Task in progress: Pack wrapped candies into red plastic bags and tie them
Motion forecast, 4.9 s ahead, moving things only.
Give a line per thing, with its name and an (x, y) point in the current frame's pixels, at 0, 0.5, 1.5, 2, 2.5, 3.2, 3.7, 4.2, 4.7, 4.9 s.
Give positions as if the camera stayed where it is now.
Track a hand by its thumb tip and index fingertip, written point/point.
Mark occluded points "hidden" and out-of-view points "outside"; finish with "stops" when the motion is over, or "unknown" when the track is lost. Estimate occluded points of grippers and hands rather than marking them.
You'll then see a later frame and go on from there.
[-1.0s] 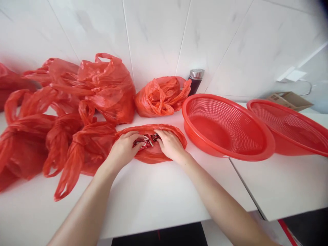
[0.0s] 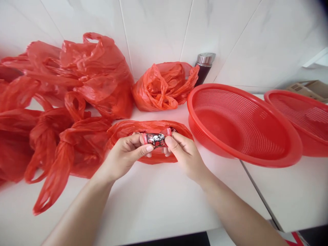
dark red and black wrapped candy: (156, 139) (161, 147) (163, 153) (164, 149) (167, 148) (168, 139) (159, 145) (156, 144) (158, 142) (159, 144)
left hand: (153, 147)/(151, 152) (157, 151)/(161, 149) (165, 156)/(166, 156) (166, 157)/(160, 168) (164, 151)/(162, 164) (161, 148)/(162, 157) (156, 143)/(156, 143) (155, 140)/(156, 140) (154, 137)/(157, 142) (157, 141)/(157, 145)
right hand: (167, 137)/(167, 151) (170, 137)/(171, 152) (164, 141)/(173, 155) (167, 139)/(176, 153) (171, 136)/(175, 153) (158, 145)/(157, 153) (156, 152)/(157, 150) (157, 145)/(165, 157) (166, 139)/(169, 155) (165, 139)/(165, 153)

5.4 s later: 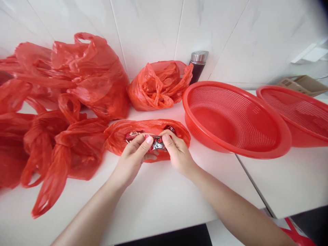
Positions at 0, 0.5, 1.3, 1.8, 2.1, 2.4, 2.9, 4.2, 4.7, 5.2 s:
dark red and black wrapped candy: (157, 143) (152, 138) (155, 145) (160, 139) (150, 137) (153, 142) (152, 144) (151, 135) (149, 137) (151, 135)
left hand: (153, 137)/(156, 142) (149, 137)/(150, 141) (151, 139)/(155, 149) (147, 139)/(159, 142) (146, 135)/(151, 137) (147, 138)/(148, 146) (149, 139)/(152, 142) (157, 143)/(163, 137) (156, 143)/(158, 140) (150, 136)/(158, 138)
right hand: (163, 134)/(159, 146) (154, 142)/(156, 148) (160, 138)/(163, 153) (168, 131)/(164, 150) (153, 146)/(157, 156) (150, 151)/(154, 152) (149, 154)/(149, 155) (153, 143)/(151, 147) (149, 149)/(150, 159) (150, 148)/(155, 158)

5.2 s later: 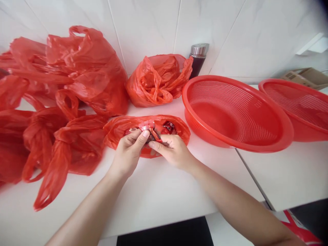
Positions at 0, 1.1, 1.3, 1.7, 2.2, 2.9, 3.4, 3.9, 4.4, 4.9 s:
open red plastic bag: (147, 133) (147, 133) (147, 133) (147, 133) (147, 133) (147, 142) (152, 138) stops
dark red and black wrapped candy: (150, 131) (155, 137) (157, 138) (157, 137) (159, 132) (149, 146) hidden hidden hidden hidden
dark red and black wrapped candy: (169, 127) hidden hidden hidden hidden (167, 130) (171, 130) (159, 134) (158, 144) (162, 141)
left hand: (149, 132)/(157, 134) (162, 144)/(161, 138) (163, 144)/(163, 141) (161, 145)/(161, 146) (139, 142)/(139, 142) (147, 145)/(151, 145) (138, 150)/(147, 154) (159, 145)/(159, 150) (158, 147)/(157, 155) (164, 158)/(161, 158)
right hand: (149, 144)/(154, 154) (154, 138)/(158, 138) (158, 133)/(162, 136) (154, 137)/(155, 137) (158, 137)/(159, 134) (167, 132)/(164, 126) (170, 132)/(169, 125) (156, 132)/(167, 130) (163, 127)/(159, 149) (164, 126)/(169, 145)

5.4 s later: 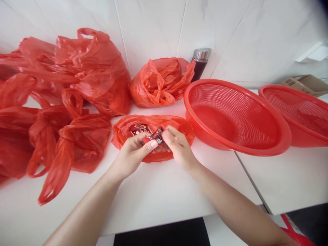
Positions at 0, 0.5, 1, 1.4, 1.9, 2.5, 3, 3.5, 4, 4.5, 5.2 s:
dark red and black wrapped candy: (157, 137) (157, 143) (163, 140) (158, 135) (158, 136) (157, 136) (158, 136) (160, 137) (155, 139) (154, 141) (158, 141)
left hand: (159, 142)/(160, 148) (164, 146)/(161, 151) (165, 148)/(163, 158) (157, 142)/(154, 149) (157, 138)/(156, 145) (156, 141)/(151, 149) (156, 139)/(154, 149) (146, 134)/(159, 145) (158, 145)/(165, 144) (148, 131)/(148, 137) (143, 128)/(153, 137)
right hand: (166, 129)/(161, 145) (160, 133)/(161, 147) (164, 129)/(166, 147) (167, 126)/(163, 140) (158, 137)/(160, 142) (154, 147)/(156, 150) (153, 143)/(154, 148) (159, 141)/(155, 147) (149, 149)/(156, 155) (158, 137)/(165, 146) (164, 132)/(164, 148)

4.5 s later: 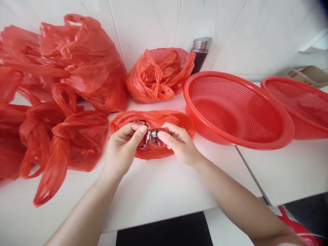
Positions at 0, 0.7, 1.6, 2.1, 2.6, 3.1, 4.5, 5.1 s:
dark red and black wrapped candy: (153, 137) (158, 137) (160, 134) (166, 122) (161, 142) (152, 149) stops
red candy with square white label: hidden hidden hidden (168, 138) (167, 134) (165, 130) (153, 130) (155, 130)
left hand: (146, 128)/(147, 133) (141, 124)/(153, 134) (147, 129)/(140, 146) (134, 122)/(138, 123) (151, 135)/(152, 131) (160, 143)/(158, 143) (142, 128)/(144, 129) (145, 127)/(141, 138)
right hand: (157, 134)/(165, 142) (164, 128)/(164, 144) (151, 144)/(154, 129) (163, 127)/(164, 116) (168, 137)/(167, 131) (165, 133)/(164, 117) (161, 133)/(163, 130) (175, 118)/(171, 118)

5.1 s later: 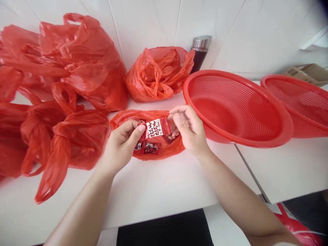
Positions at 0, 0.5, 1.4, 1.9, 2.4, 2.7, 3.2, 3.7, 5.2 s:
open red plastic bag: (152, 136) (152, 136) (152, 136) (152, 136) (152, 136) (152, 136) (152, 136) (152, 135) (189, 216)
red candy with square white label: (155, 128) (158, 132) (145, 119) (152, 132) (153, 133) (153, 133) (154, 134) (154, 134) hidden
red candy with rounded white label: (173, 136) (173, 136) (173, 136) (174, 127) (161, 130) (163, 130) (165, 135) (165, 135) hidden
left hand: (145, 126)/(141, 137) (149, 129)/(146, 138) (134, 120)/(135, 130) (146, 131)/(144, 136) (145, 125)/(150, 134) (153, 133)/(151, 137) (126, 117)/(131, 112) (115, 131)/(112, 122) (123, 178)/(123, 154)
right hand: (174, 116)/(171, 116) (163, 124)/(167, 127) (167, 122)/(166, 129) (176, 129)/(166, 126) (162, 127)/(156, 121) (168, 118)/(158, 122) (172, 124)/(164, 121) (162, 138)/(155, 131) (239, 145)/(220, 141)

